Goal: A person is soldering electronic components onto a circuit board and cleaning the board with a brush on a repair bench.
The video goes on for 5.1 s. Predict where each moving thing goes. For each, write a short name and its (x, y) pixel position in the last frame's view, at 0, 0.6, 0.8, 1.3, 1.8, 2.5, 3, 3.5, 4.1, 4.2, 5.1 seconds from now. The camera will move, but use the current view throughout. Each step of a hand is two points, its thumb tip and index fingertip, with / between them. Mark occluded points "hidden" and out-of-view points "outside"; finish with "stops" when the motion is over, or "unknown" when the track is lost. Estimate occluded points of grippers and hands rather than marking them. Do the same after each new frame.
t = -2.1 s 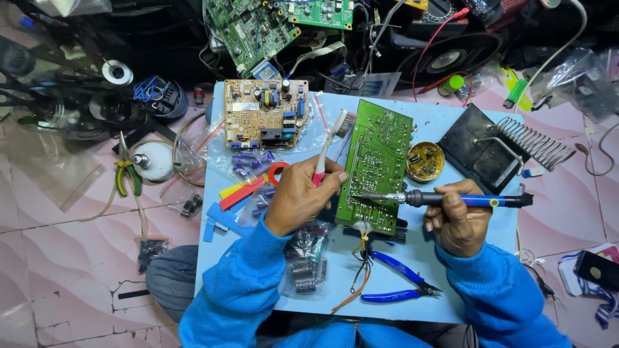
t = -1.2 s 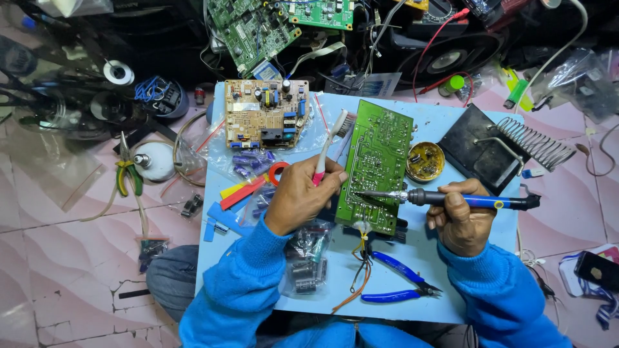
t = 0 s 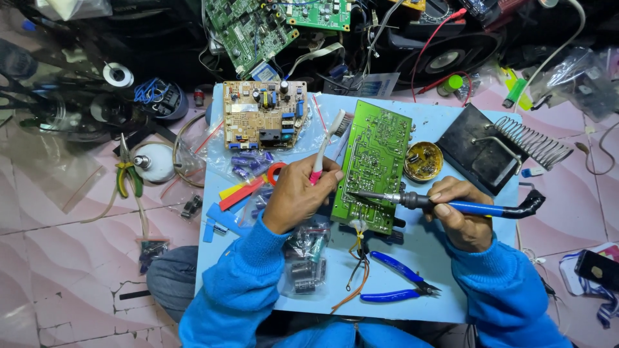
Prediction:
blue soldering iron: (443, 205) (444, 204) (444, 204) (443, 203) (441, 203) (444, 199) (462, 183) (501, 201) (502, 203) (502, 204) (495, 205)
left hand: (335, 176)/(338, 175) (333, 172)/(337, 177) (333, 171)/(337, 176) (333, 173)/(338, 176) (333, 173)/(338, 175) (334, 173)/(338, 175) (333, 171)/(331, 168) (330, 169)/(323, 173) stops
right hand: (440, 207)/(437, 201) (443, 206)/(439, 200) (442, 205)/(438, 198) (444, 204)/(440, 199) (441, 205)/(436, 198) (447, 197)/(441, 193) (477, 172)/(462, 176) (517, 198)/(519, 200) (499, 187)/(499, 194) (498, 187)/(499, 194) (491, 187)/(494, 195)

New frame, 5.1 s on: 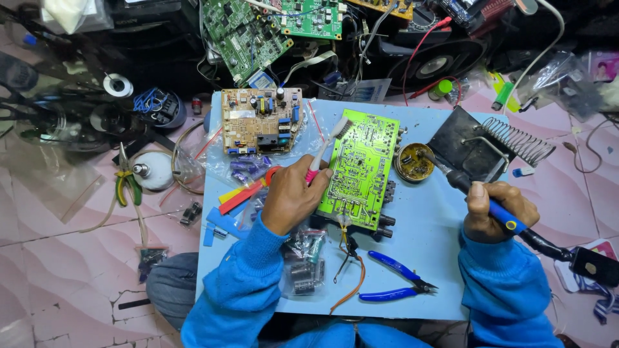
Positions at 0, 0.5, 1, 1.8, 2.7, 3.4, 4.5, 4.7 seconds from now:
blue soldering iron: (486, 202) (487, 203) (486, 201) (458, 187) (435, 194) (432, 196) (440, 195) (437, 195)
left hand: (326, 172)/(319, 177) (326, 172)/(320, 176) (326, 172)/(320, 175) (336, 181)/(336, 170) stops
right hand: (481, 185)/(483, 193) (486, 188)/(490, 197) (483, 187)/(486, 193) (473, 187)/(463, 179) (440, 192)/(432, 188) (435, 193)/(427, 189) (448, 187)/(438, 186) (445, 188)/(435, 187)

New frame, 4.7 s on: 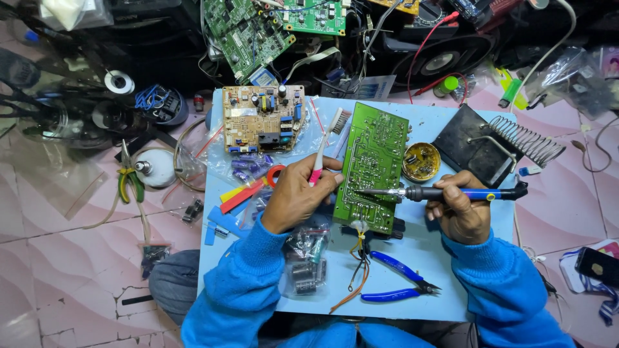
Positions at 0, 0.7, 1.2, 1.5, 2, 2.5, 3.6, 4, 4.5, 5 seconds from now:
blue soldering iron: (442, 194) (447, 192) (456, 189) (462, 188) (457, 185) (449, 187) stops
left hand: (336, 180)/(340, 168) (336, 180)/(339, 169) (342, 184)/(342, 168) stops
right hand: (451, 187)/(440, 186) (456, 186)/(446, 185) (472, 180)/(456, 182) (483, 175)/(461, 183) (477, 174)/(457, 179) (463, 179)/(449, 179) stops

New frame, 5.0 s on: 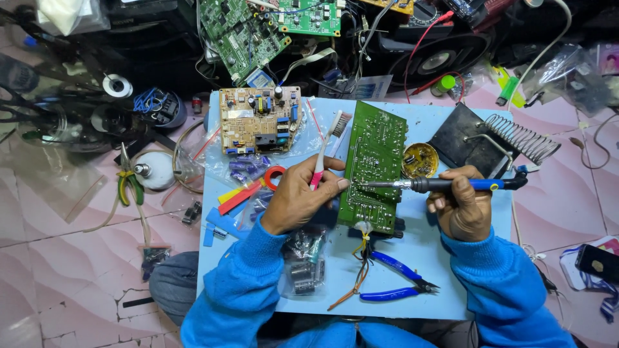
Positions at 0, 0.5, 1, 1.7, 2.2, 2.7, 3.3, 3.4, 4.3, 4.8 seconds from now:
blue soldering iron: (444, 185) (423, 193) (415, 182) (411, 180) stops
pink and white toothbrush: (321, 157) (313, 155) (315, 204) (313, 218) (310, 231) (320, 216) (313, 196) (326, 207) (314, 193) (328, 220)
left hand: (344, 184)/(341, 168) (322, 169)/(323, 167) (310, 222)/(309, 205) (309, 234)/(306, 218) (305, 250)/(303, 231) (312, 238)/(311, 217) (306, 217)/(301, 198) (320, 226)/(317, 206) (309, 210)/(304, 196) (322, 239)/(319, 219)
right hand: (462, 177)/(445, 177) (414, 206)/(411, 190) (377, 201)/(400, 177) stops

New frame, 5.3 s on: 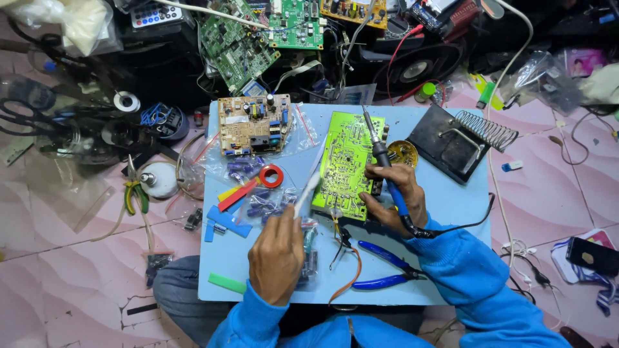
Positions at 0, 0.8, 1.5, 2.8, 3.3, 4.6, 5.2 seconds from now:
blue soldering iron: (387, 172) (387, 171) (387, 173) (387, 175) (386, 173) (393, 173) (423, 167)
pink and white toothbrush: (299, 205) (322, 207) (314, 200) (323, 178) (302, 194) (305, 146) (299, 141)
left hand: (294, 223)/(291, 206) (315, 225)/(314, 208) (308, 217)/(304, 199) (320, 194)/(317, 182) (297, 211)/(294, 195) (323, 166)/(320, 166) (320, 159)/(320, 162)
right hand: (363, 196)/(378, 170) (362, 195)/(377, 170) (363, 196)/(377, 171) (361, 191)/(373, 171) (362, 196)/(378, 171) (360, 193)/(381, 174) (416, 173)/(425, 158)

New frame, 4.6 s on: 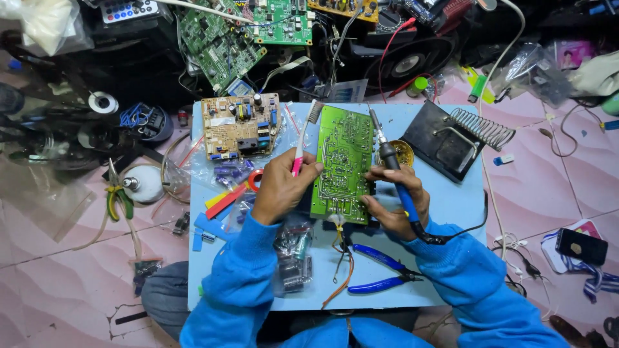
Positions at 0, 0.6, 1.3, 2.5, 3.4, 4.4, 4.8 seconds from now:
blue soldering iron: (396, 174) (427, 167) (433, 168) (429, 180) (418, 180) (410, 183) (409, 183)
pink and white toothbrush: (301, 147) (295, 143) (298, 147) (295, 148) (286, 145) stops
right hand: (361, 195)/(383, 176) (420, 175)/(429, 158) (450, 167)/(441, 159) (448, 176)/(436, 170) (429, 170)/(428, 178) (420, 172)/(423, 187) (419, 170)/(423, 187)

